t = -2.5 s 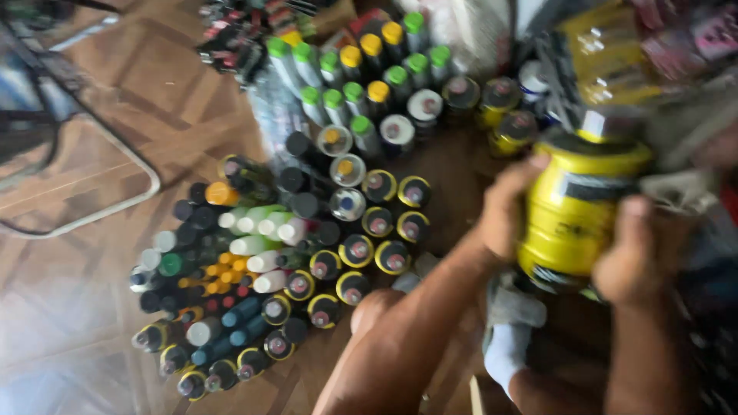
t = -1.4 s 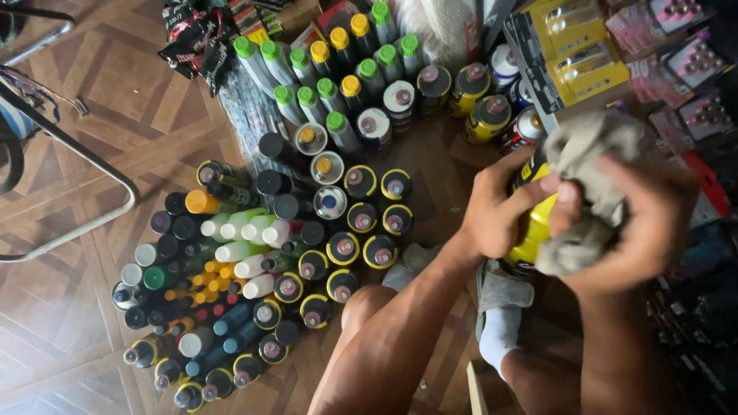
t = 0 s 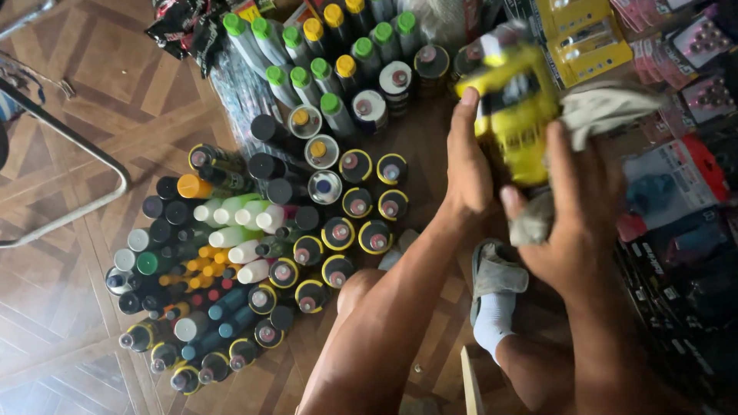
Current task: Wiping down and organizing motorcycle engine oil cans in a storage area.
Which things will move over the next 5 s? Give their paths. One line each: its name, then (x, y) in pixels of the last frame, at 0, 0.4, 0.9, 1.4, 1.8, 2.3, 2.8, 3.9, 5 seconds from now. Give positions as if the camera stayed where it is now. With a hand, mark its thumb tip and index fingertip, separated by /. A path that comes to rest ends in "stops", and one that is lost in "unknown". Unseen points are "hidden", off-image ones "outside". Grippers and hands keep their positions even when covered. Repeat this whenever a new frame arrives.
yellow and black oil can: (513, 115) (554, 154) (588, 170) (587, 148) (610, 154) (605, 142) (623, 181) (430, 117) (406, 122)
grey-beige wiping cloth: (588, 133) (597, 198) (655, 208) (572, 239) (571, 266) (594, 247) (584, 242) (598, 199) (593, 202)
left hand: (467, 96)/(517, 91) (539, 117)/(534, 115) (613, 221)/(571, 133) (603, 213)/(552, 113) (618, 223)/(592, 126) (615, 209)/(590, 126) (599, 212)/(553, 113) (411, 145)/(413, 108) (391, 132)/(378, 119)
right hand: (502, 193)/(573, 122) (572, 174)/(602, 128) (713, 170)/(641, 139) (622, 177)/(570, 153) (677, 192)/(622, 160) (691, 200)/(633, 159) (680, 174)/(628, 148) (618, 177)/(605, 170) (609, 188)/(599, 176)

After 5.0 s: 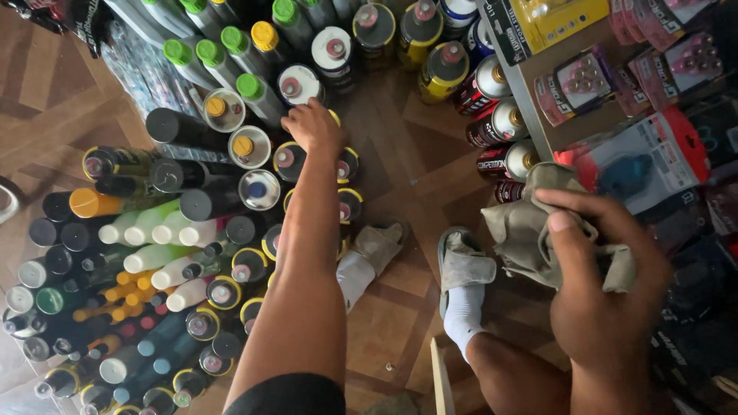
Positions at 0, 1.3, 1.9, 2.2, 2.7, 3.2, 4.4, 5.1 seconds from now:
yellow and black oil can: (444, 71) (444, 63) (430, 114) (427, 177) outside (490, 143) (447, 167) (424, 145)
grey-beige wiping cloth: (540, 231) (480, 285) (455, 277) (508, 212) (530, 227) (587, 188) (627, 96) (491, 152)
left hand: (328, 121)/(311, 108) (465, 75)/(465, 55) (450, 130)/(453, 86) (434, 179)/(442, 116) (696, 188)/outside (423, 81)/(443, 53) (412, 102)/(433, 92) (394, 89)/(424, 83)
right hand: (557, 215)/(545, 197) (447, 311)/(464, 259) (436, 301)/(446, 254) (476, 245)/(492, 208) (691, 187)/(621, 122) (553, 185)/(600, 131) (686, 118)/(654, 79) (527, 177)/(540, 109)

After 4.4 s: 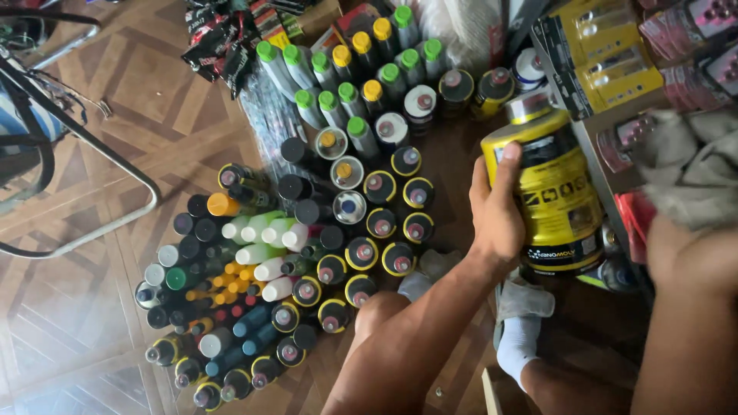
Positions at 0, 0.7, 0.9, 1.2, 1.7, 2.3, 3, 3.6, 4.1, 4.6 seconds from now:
yellow and black oil can: (547, 190) (537, 171) (526, 175) (538, 158) (522, 161) (557, 184) (570, 195) (566, 193) (557, 174) (576, 196)
grey-beige wiping cloth: (690, 167) (571, 192) (556, 160) (549, 154) (532, 182) (613, 155) (629, 171) (601, 177) (623, 165) (647, 153)
left hand: (507, 152)/(520, 147) (494, 141)/(512, 140) (486, 137)/(504, 137) (498, 144)/(517, 141) (496, 146)/(505, 140) (539, 152)/(543, 143) (540, 160)/(545, 145) (545, 171)/(553, 143) (506, 146)/(525, 147) (582, 173)/(575, 150)
right hand: outside/(714, 156) (601, 213)/(614, 163) (587, 185)/(590, 141) (520, 208)/(538, 144) (505, 229)/(528, 164) (571, 201)/(608, 141) (603, 199)/(633, 154) (575, 213)/(605, 163) (574, 238)/(568, 199) (612, 197)/(630, 145)

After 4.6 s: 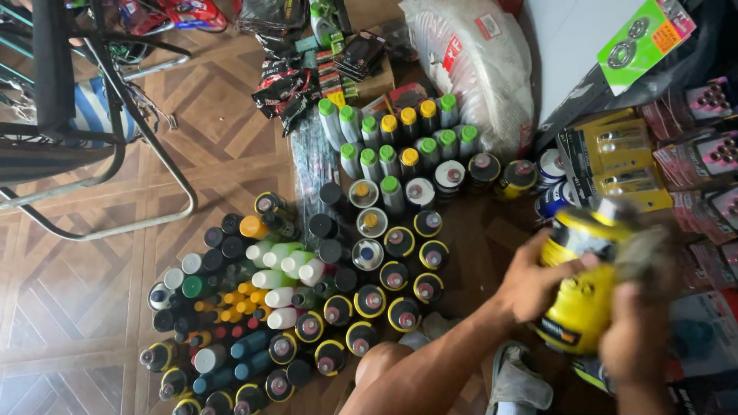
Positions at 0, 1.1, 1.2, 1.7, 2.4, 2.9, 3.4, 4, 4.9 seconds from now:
yellow and black oil can: (580, 280) (603, 294) (586, 279) (564, 242) (618, 297) (585, 255) (531, 222) (574, 300) (614, 371)
grey-beige wiping cloth: (643, 256) hidden hidden (603, 284) (585, 311) (573, 330) (581, 316) (620, 262) (635, 294)
left hand: (588, 260)/(583, 242) (591, 278)/(593, 249) (553, 253)/(586, 248) (567, 225)/(557, 217) (620, 314)/(604, 267) (601, 316)/(564, 222) (567, 271)/(521, 200) (576, 352)/(576, 267) outside/(619, 347)
right hand: (612, 287)/(630, 247) (650, 324)/(647, 280) (622, 344)/(617, 290) (563, 310)/(610, 271) (684, 284)/(653, 248) (629, 284)/(574, 256) (603, 294)/(601, 294) (574, 300)/(588, 253) (607, 318)/(616, 268)

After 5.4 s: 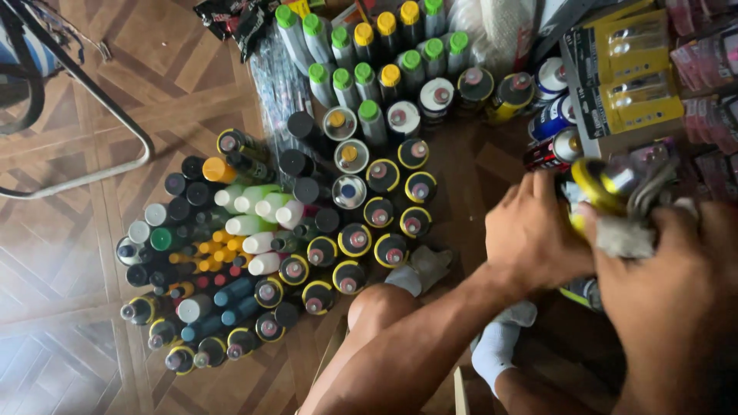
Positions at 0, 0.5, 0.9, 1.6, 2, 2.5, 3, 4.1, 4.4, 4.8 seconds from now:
yellow and black oil can: (600, 196) (601, 258) (557, 149) (638, 176) (535, 156) (483, 158) (465, 165) (477, 156) stops
yellow and black oil can: (513, 96) (513, 96) (513, 96) (513, 96) (513, 96) (513, 96) (513, 96) (524, 93) (518, 106) (520, 220)
grey-beige wiping cloth: (637, 213) (632, 177) (647, 214) (666, 244) (685, 272) (548, 289) (541, 295) hidden hidden (615, 292)
left hand: (601, 227)/(547, 178) (606, 308)/(605, 211) (582, 202)/(524, 131) (595, 198)/(578, 125) (516, 179)/(523, 126) (461, 172)/(485, 154) (468, 178)/(468, 159) (551, 90)/(548, 84) (539, 103)/(537, 94) (538, 231)/(553, 198)
right hand: (591, 212)/(645, 237) (612, 262)/(624, 209) (634, 218)/(630, 205) (665, 231)/(650, 229) (691, 262)/(671, 252) (543, 306)/(561, 279) (537, 333)/(550, 295) unknown

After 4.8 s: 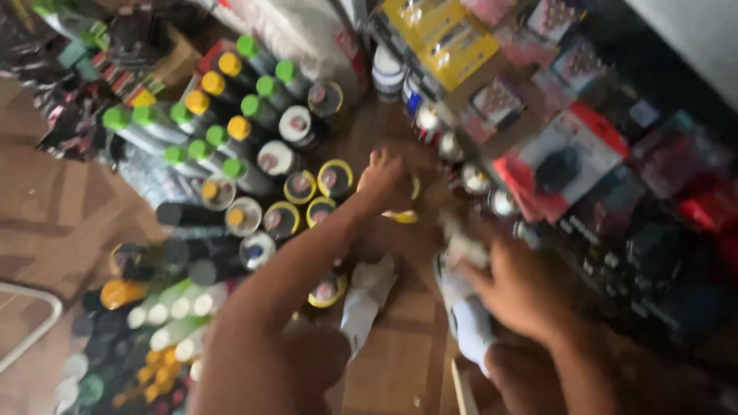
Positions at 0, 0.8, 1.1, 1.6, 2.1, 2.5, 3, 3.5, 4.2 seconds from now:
yellow and black oil can: (400, 198) (404, 166) (436, 205) (453, 203) (468, 205) (419, 160) (455, 185) (432, 179) (386, 146)
grey-beige wiping cloth: (464, 244) (490, 207) (489, 148) (510, 96) (517, 112) (489, 199) (518, 104) (462, 135) (396, 205)
left hand: (411, 204)/(410, 167) (394, 158)/(380, 132) (404, 182)/(413, 159) (451, 198)/(424, 157) (457, 193)/(439, 158) (353, 140)/(407, 124) (419, 173)/(453, 160) (417, 168)/(424, 140) (340, 133)/(382, 121)
right hand: (450, 263)/(472, 241) (463, 222)/(474, 183) (503, 171)/(462, 128) (520, 160)/(504, 135) (533, 149)/(497, 118) (426, 243)/(454, 183) (536, 127)/(463, 121) (472, 165)/(463, 92) (371, 246)/(394, 180)

